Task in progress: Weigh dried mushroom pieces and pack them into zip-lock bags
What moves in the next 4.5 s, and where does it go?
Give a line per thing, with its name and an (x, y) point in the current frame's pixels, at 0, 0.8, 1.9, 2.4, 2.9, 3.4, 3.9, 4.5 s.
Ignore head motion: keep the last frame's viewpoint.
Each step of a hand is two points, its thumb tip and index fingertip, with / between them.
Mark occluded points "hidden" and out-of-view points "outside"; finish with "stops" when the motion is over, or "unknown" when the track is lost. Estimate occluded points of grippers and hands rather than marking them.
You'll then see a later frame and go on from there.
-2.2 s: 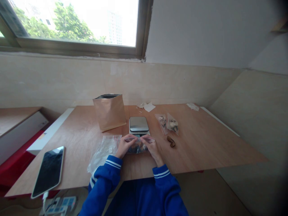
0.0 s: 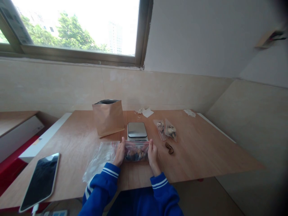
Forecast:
zip-lock bag of dark mushroom pieces: (136, 151) (176, 130) (167, 131) stops
curled brown dried mushroom piece: (169, 148) (169, 148) (169, 148) (169, 148) (169, 148) (164, 143) (139, 126) (140, 126)
left hand: (124, 137)/(132, 147) (125, 137)/(132, 147) (127, 137)/(134, 148) (128, 138)/(133, 148) (127, 138)/(133, 147) (123, 137)/(129, 147) (121, 135)/(127, 138) (106, 112)/(108, 113)
right hand: (151, 140)/(144, 145) (192, 120)/(188, 128) (161, 122)/(163, 123) unknown

